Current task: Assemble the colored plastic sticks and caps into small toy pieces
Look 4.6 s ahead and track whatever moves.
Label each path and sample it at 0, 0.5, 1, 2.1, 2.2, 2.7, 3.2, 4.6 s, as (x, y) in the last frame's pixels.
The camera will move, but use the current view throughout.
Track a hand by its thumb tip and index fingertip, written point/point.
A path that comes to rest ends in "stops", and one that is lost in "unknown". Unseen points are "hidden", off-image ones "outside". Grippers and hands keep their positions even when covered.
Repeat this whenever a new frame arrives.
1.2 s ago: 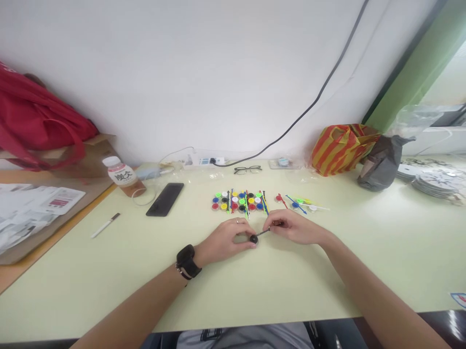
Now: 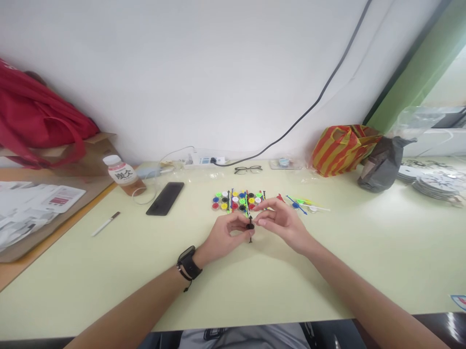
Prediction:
black plastic cap: (250, 226) (249, 221) (249, 224) (250, 218) (250, 217) (245, 212) (244, 212) (242, 209)
red plastic cap: (280, 198) (280, 198) (280, 198) (280, 198) (280, 198) (280, 198) (277, 200) (281, 215)
left hand: (256, 233)/(251, 229) (252, 230)/(249, 226) (255, 233)/(251, 232) (251, 223)/(247, 215) (251, 221)/(248, 214) (241, 213)/(244, 207) stops
right hand: (262, 222)/(260, 212) (262, 216)/(262, 216) (261, 218)/(259, 217) (275, 205)/(283, 228) (270, 209)/(275, 220) (291, 207)/(284, 204) (285, 200)/(286, 204) (294, 210)/(296, 215)

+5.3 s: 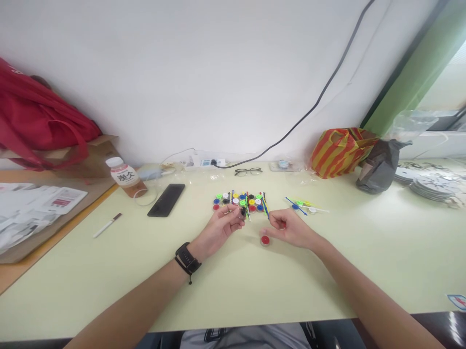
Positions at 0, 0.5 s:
black plastic cap: (243, 211) (255, 222)
left hand: (240, 211)/(239, 212) (253, 229)/(250, 223)
right hand: (262, 228)/(282, 229) (257, 227)/(263, 234)

